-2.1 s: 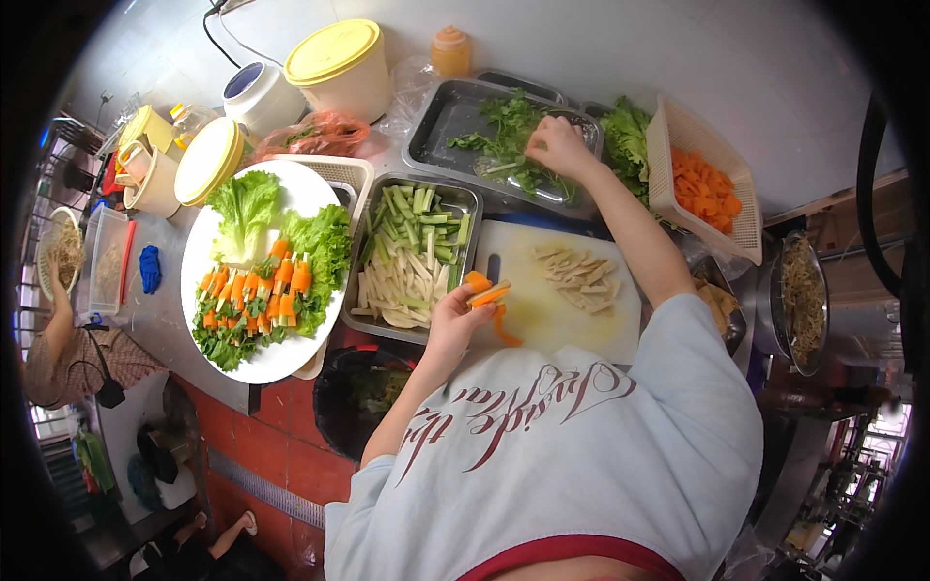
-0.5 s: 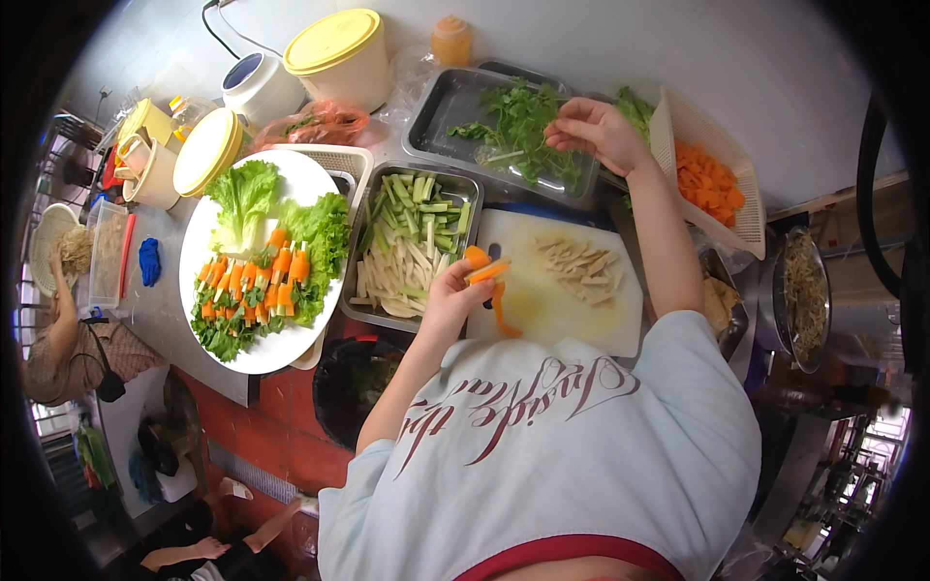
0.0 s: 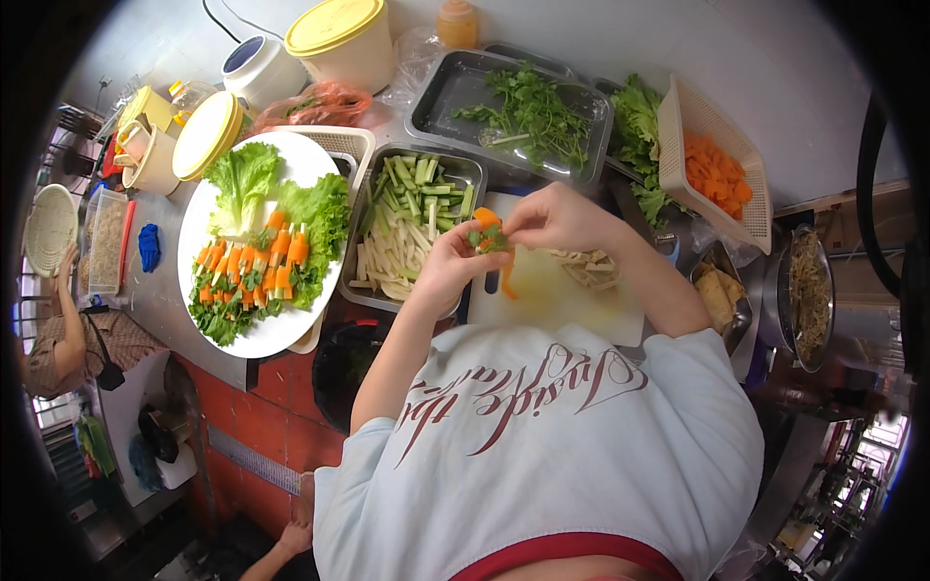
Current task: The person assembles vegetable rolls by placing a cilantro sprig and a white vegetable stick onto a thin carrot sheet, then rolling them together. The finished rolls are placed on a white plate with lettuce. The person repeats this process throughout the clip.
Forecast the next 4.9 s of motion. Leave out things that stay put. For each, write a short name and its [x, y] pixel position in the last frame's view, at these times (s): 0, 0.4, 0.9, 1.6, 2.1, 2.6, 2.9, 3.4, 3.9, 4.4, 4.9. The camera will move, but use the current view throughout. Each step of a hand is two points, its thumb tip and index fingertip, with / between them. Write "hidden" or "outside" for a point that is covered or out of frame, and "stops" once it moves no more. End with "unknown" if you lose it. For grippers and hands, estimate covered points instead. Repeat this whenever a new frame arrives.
cilantro sprig: [491, 240] [493, 235] [480, 236] [492, 238] [488, 233] [484, 228] [481, 225] [480, 215] [483, 223] [485, 231] [486, 234]
left hand: [501, 256]/[499, 227] [493, 242]/[494, 223] [485, 240]/[488, 222] [490, 242]/[494, 217] [495, 233]/[496, 214] [498, 235]/[498, 212] [498, 227]/[493, 206] [493, 222]/[494, 205] [490, 226]/[496, 222] [503, 248]/[496, 222] [505, 248]/[502, 224]
right hand: [520, 236]/[515, 233] [516, 223]/[514, 217] [507, 243]/[500, 235] [510, 235]/[501, 223] [512, 236]/[507, 226] [514, 232]/[508, 217] [514, 231]/[508, 215] [514, 237]/[509, 220] [512, 241]/[509, 228] [513, 240]/[503, 220] [514, 245]/[507, 231]

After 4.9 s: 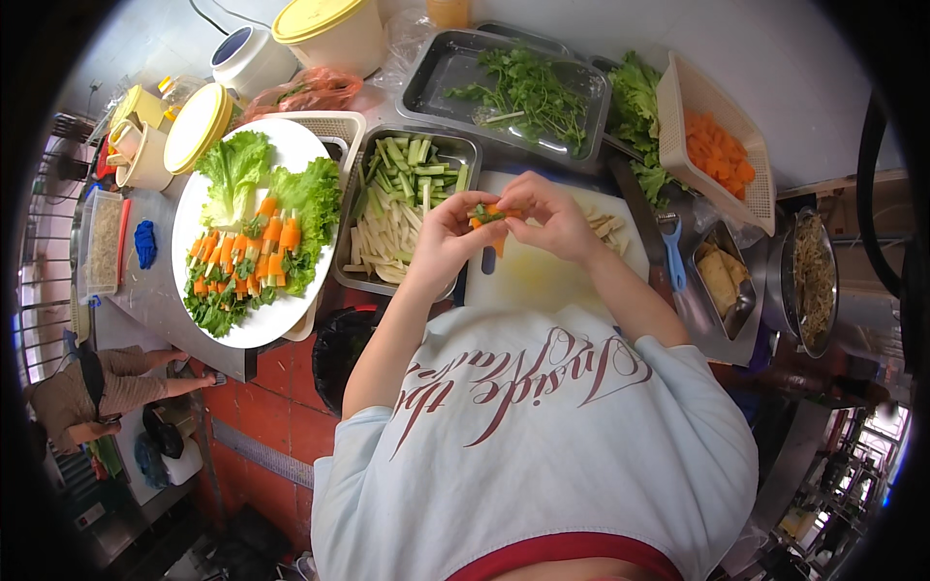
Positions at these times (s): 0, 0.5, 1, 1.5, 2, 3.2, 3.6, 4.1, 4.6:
thin carrot sheet with vegetable sticks: [490, 215] [493, 214] [493, 217] [490, 220] [496, 226] [252, 206] [261, 199] stops
left hand: [501, 226]/[498, 202] [496, 225]/[497, 204] [489, 226]/[489, 204] [498, 229]/[496, 212] [503, 240]/[497, 222] [253, 198]/[238, 196] [403, 243]/[398, 232] [430, 254]/[428, 248] [445, 255]/[443, 250]
right hand: [510, 224]/[503, 208] [510, 224]/[504, 212] [510, 224]/[501, 209] [515, 229]/[507, 218] [515, 233]/[505, 215] [576, 212]/[574, 208] [594, 176]/[591, 172] [722, 164]/[720, 157] [798, 138]/[779, 130]

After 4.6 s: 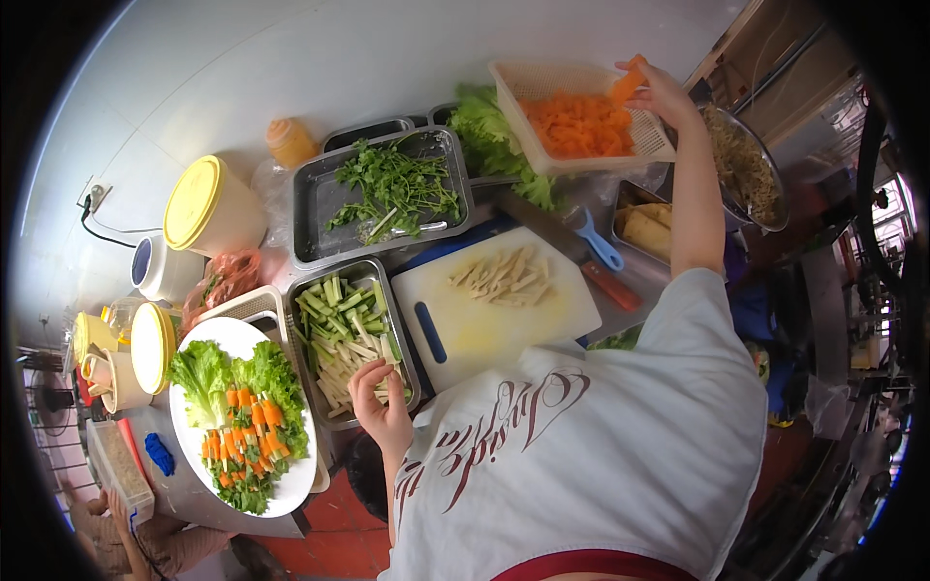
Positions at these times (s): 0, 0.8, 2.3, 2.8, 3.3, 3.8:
thin carrot sheet: [628, 83] [621, 76] [450, 334] [453, 338] [450, 338] [461, 334]
pale beige strip: hidden hidden hidden hidden [538, 277] [472, 316]
left hand: [394, 374]/[391, 371] [438, 365]/[440, 359] [445, 332]/[453, 325] [442, 334]/[452, 327] [441, 334]/[451, 325] [441, 328]/[458, 320]
right hand: [638, 59]/[619, 64] [640, 45]/[613, 50] [533, 266]/[537, 262] [539, 261]/[543, 257] [530, 253]/[522, 249] [488, 299]/[480, 294]

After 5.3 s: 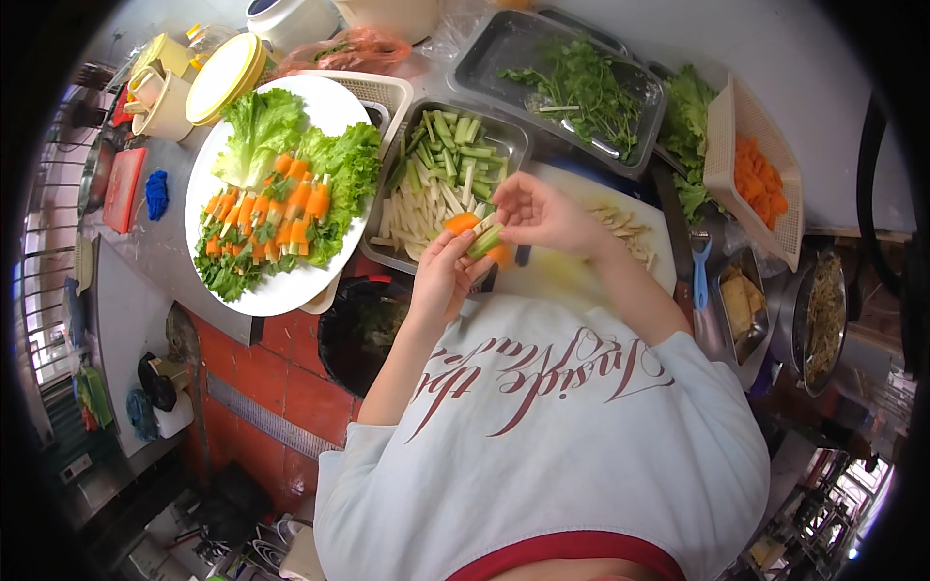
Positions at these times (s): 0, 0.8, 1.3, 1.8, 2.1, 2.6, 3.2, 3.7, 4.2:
thin carrot sheet: [471, 228] [468, 247] [485, 235] [501, 236] [505, 241] [534, 229] [517, 236] [508, 237] [510, 239]
green cucumber stick: [485, 240] [475, 255] [498, 240] [513, 242] [515, 249] [530, 248] stops
white vegetable stick: hidden [466, 182] [490, 233] [510, 232] [512, 238] [526, 241] [518, 242] stops
cilantro sprig: hidden hidden hidden hidden hidden hidden [558, 50] [560, 42] [580, 57]
left hand: [467, 232]/[477, 225] [455, 243]/[469, 235] [486, 241]/[488, 224] [502, 240]/[507, 224] [506, 248]/[511, 232] [550, 256]/[547, 228] [534, 260]/[530, 235] [520, 257]/[520, 232] [518, 257]/[519, 233]
right hand: [505, 234]/[498, 204] [473, 175]/[477, 166] [532, 228]/[528, 210] [730, 167]/[735, 162] [741, 157]/[743, 156] [555, 244]/[551, 233] [554, 66]/[566, 64] [570, 46]/[565, 46] [595, 62]/[590, 67]

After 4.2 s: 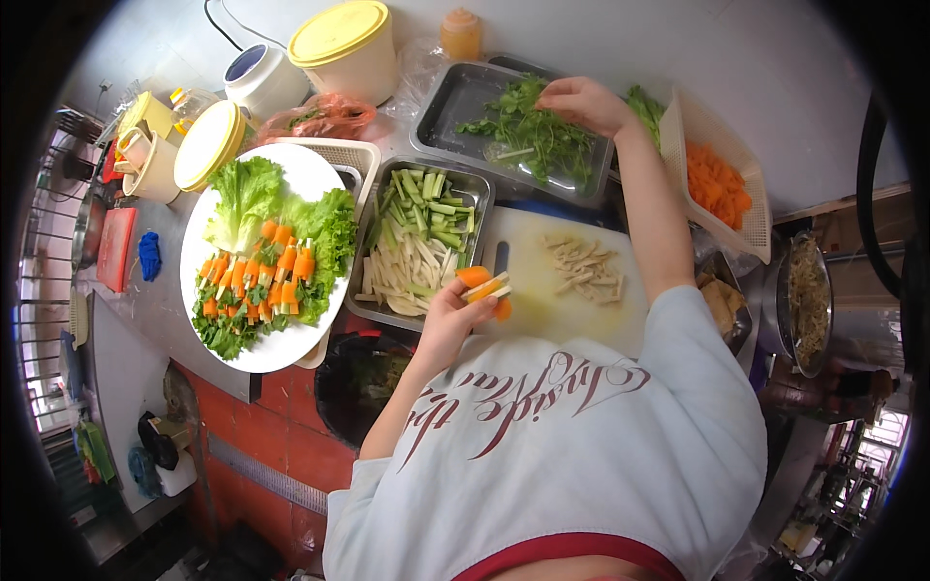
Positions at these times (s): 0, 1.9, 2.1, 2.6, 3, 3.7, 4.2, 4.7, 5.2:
thin carrot sheet: [481, 283] [487, 226] [493, 227] [508, 252] [509, 233] [508, 236] [508, 238] [505, 227] [491, 237]
cilantro sprig: [527, 102] [493, 230] [500, 233] [487, 227] [488, 219] [480, 229] [473, 236] [473, 235] [467, 244]
left hand: [490, 299]/[489, 277] [501, 244]/[504, 227] [506, 247]/[512, 233] [489, 240]/[504, 226] [514, 250]/[507, 221] [505, 249]/[503, 226] [501, 243]/[498, 224] [501, 244]/[494, 220] [488, 241]/[488, 226]
right hand: [542, 104]/[538, 109] [531, 248]/[524, 242] [521, 220]/[515, 220] [525, 251]/[518, 245] [524, 242]/[510, 216] [520, 250]/[515, 234] [522, 249]/[518, 239] [517, 242]/[510, 222] [510, 245]/[506, 230]

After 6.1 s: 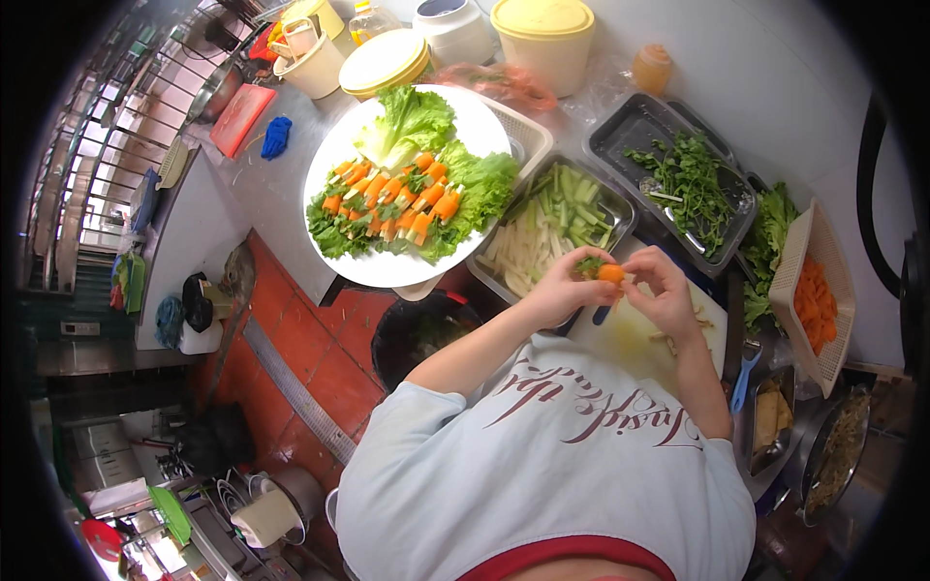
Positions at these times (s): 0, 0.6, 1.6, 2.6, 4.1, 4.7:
thin carrot sheet: [610, 273] [411, 146] [429, 155] stops
cilantro sprig: [589, 267] [386, 154] hidden hidden hidden hidden
thin carrot sheet: hidden hidden hidden [835, 307] [641, 314] [642, 306]
pale beige strip: hidden hidden hidden hidden [674, 317] [653, 315]
left hand: [609, 283]/[613, 262] [417, 153]/[411, 145] [547, 255]/[547, 249] [568, 274]/[567, 272] [640, 292]/[646, 304] [640, 312]/[644, 307]
right hand: [627, 286]/[625, 269] [678, 280]/[685, 257] [786, 272]/[788, 264] [850, 312]/[850, 301] [687, 327]/[690, 317] [685, 313]/[687, 303]

